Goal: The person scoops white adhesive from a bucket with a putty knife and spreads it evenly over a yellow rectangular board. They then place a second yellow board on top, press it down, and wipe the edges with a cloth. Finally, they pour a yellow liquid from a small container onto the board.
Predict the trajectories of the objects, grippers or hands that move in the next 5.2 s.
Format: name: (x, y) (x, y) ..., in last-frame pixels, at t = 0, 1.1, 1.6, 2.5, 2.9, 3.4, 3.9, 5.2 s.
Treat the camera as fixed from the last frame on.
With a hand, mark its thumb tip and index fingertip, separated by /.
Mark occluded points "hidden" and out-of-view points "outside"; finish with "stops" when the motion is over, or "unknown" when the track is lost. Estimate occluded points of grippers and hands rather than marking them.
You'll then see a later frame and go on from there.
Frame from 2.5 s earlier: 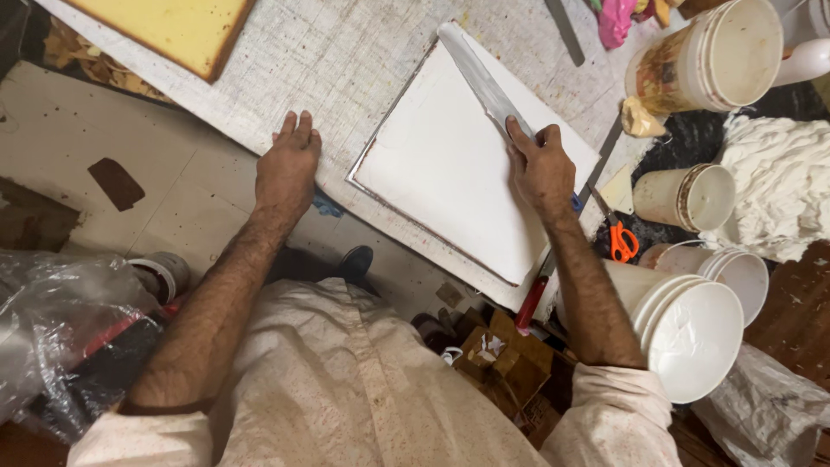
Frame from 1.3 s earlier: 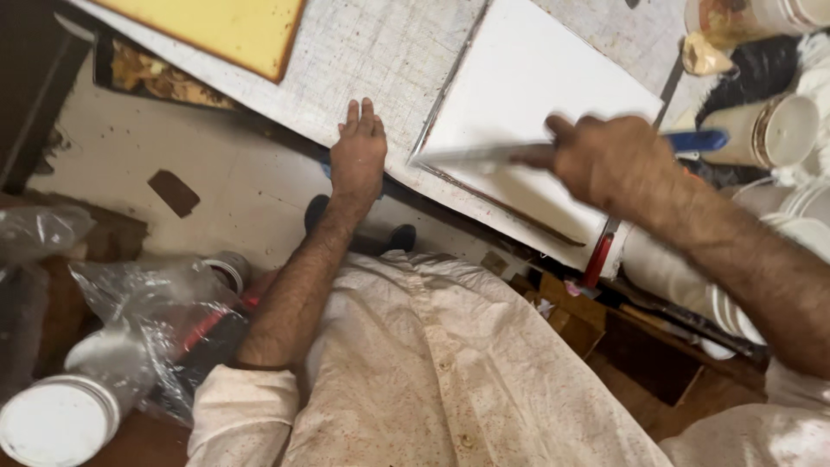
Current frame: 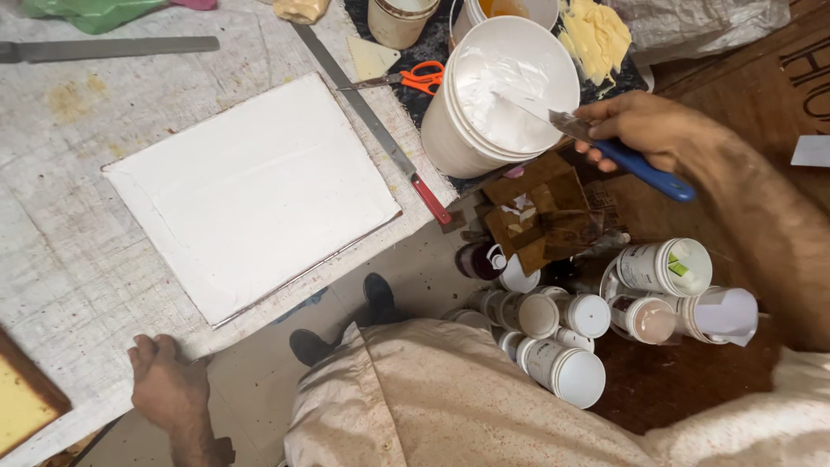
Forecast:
blue-handled palette knife: (584, 132) (474, 248) (455, 232) (420, 215) (380, 229) (395, 151) (422, 203) (461, 50)
left hand: (203, 357)/(173, 343) (215, 359)/(174, 337) (221, 363)/(177, 342) stops
right hand: (596, 130)/(578, 115) (488, 279)/(479, 249) (465, 261)/(453, 235) (429, 251)/(422, 226) (394, 252)/(384, 227) (403, 179)/(397, 159) (443, 227)/(427, 208) (452, 56)/(433, 28)

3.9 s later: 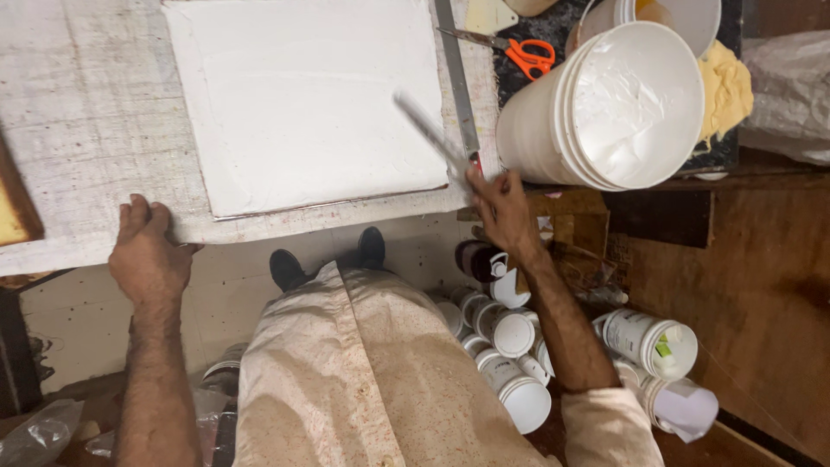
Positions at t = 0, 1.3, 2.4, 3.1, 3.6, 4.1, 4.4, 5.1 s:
blue-handled palette knife: (464, 169) (598, 19) (629, 74) stops
yellow sponge cake sheet: (13, 201) (13, 201) (13, 201) (13, 201) (13, 201) (13, 201) (13, 201) outside
white frosted cake on a board: (311, 101) (311, 101) (304, 103) (282, 104) (286, 106) (303, 75) stops
left hand: (202, 246)/(163, 207) (203, 240)/(166, 203) (203, 233)/(178, 183) (194, 240)/(152, 189) (190, 246)/(153, 197) outside outside outside
right hand: (476, 202)/(470, 175) (598, 21)/outside (453, 172)/(460, 128) (442, 176)/(433, 121) (445, 180)/(436, 124) (249, 152)/(228, 115) outside/(8, 104) outside

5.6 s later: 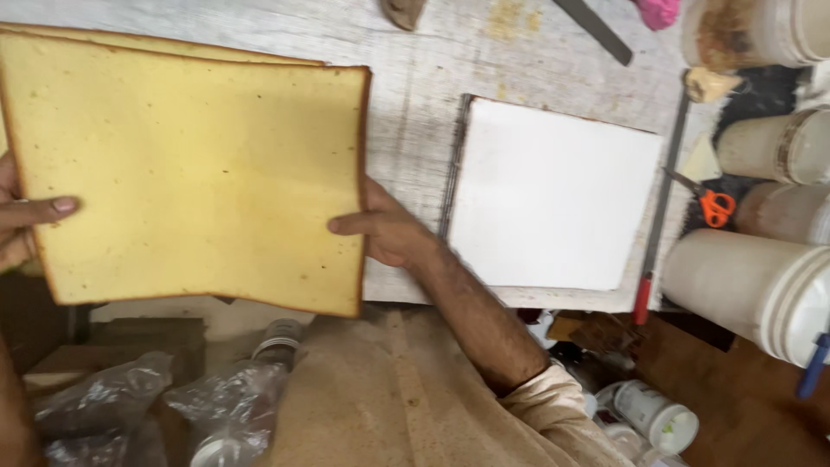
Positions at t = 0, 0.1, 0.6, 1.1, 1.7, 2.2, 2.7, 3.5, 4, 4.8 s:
yellow sponge cake sheet: (192, 179) (258, 190) (581, 219) (583, 208) (572, 203) (561, 199) (544, 200) (535, 192) (542, 212) (542, 212)
left hand: (85, 203)/(92, 152) (144, 219)/(152, 167) (486, 244)/(482, 191) (494, 238)/(489, 186) (489, 233)/(482, 183) (488, 227)/(481, 187) (475, 281)/(458, 245) (452, 289)/(432, 265) (493, 265)/(424, 214) (494, 182)/(450, 140)
right hand: (337, 228)/(327, 170) (398, 242)/(393, 187) (660, 286)/(662, 246) (662, 273)/(667, 230) (657, 263)/(662, 222) (653, 251)/(656, 211) (615, 274)/(638, 242) (611, 282)/(638, 260) (567, 237)/(597, 206) (475, 174)/(496, 123)

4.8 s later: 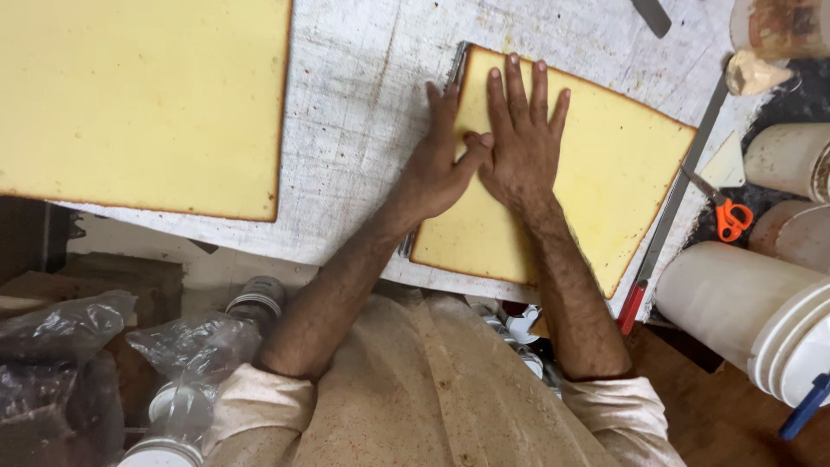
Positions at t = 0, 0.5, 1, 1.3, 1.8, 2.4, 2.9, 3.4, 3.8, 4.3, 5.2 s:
left hand: (486, 141)/(442, 86) (443, 250)/(377, 210) (621, 244)/(641, 192) (647, 228)/(645, 166) (655, 201)/(639, 146) (598, 260)/(611, 204) (524, 290)/(554, 233) (466, 225)/(477, 175) (449, 235)/(473, 210) (502, 201)/(528, 168) (540, 181)/(542, 145)
right hand: (466, 132)/(498, 72) (648, 197)/(675, 153) (605, 279)/(613, 258) (608, 281)/(615, 262) (607, 276)/(619, 259) (565, 304)/(568, 267) (552, 324)/(559, 291) (400, 250)/(399, 246) (568, 334)/(594, 318) (638, 309)/(665, 295) (544, 181)/(552, 145)

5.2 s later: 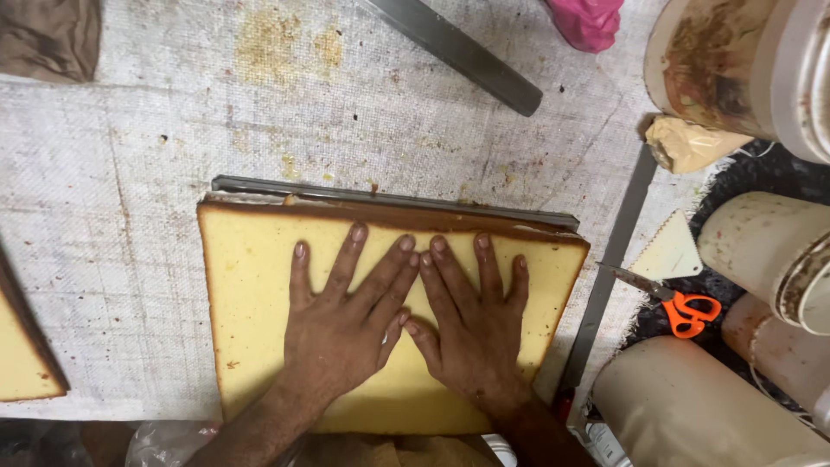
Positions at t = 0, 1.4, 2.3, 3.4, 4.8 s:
large white bucket of cream: (720, 441) (720, 441) (720, 441) (720, 441) outside
small white bucket of yellow syrup: outside outside outside outside (745, 413)
left hand: (409, 311)/(411, 261) (361, 232)/(325, 186) (317, 226)/(283, 179) (519, 457)/(510, 404) outside/(740, 406)
right hand: (408, 319)/(427, 257) (488, 246)/(501, 218) (474, 429)/(467, 390) outside outside

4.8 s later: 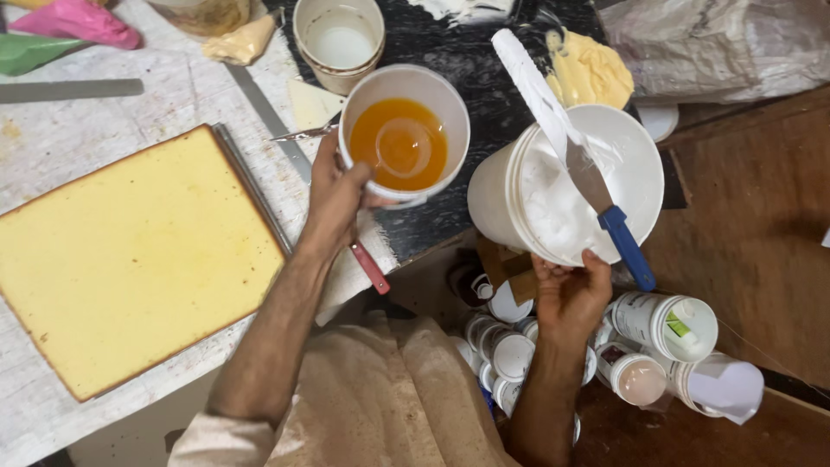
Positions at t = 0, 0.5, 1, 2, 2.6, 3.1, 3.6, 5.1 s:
large white bucket of cream: (571, 185) (557, 141) (562, 124) stops
small white bucket of yellow syrup: (403, 134) (398, 179) (399, 156) (374, 157) stops
small clear plastic cup: (403, 145) (403, 145) (403, 145) (393, 159) (383, 157) (395, 151) (392, 147) outside
left hand: (368, 169)/(351, 125) (361, 216)/(345, 171) (360, 182)/(343, 147) (254, 331)/(206, 293) (298, 318)/(245, 264) (193, 348)/(119, 327) (134, 389)/(78, 385) (134, 361)/(51, 340)
right hand: (590, 252)/(580, 241) (568, 205)/(557, 202) (523, 213)/(516, 201) (398, 160)/(383, 145) (386, 152)/(367, 139) (405, 148)/(389, 127) (411, 147)/(401, 119) outside

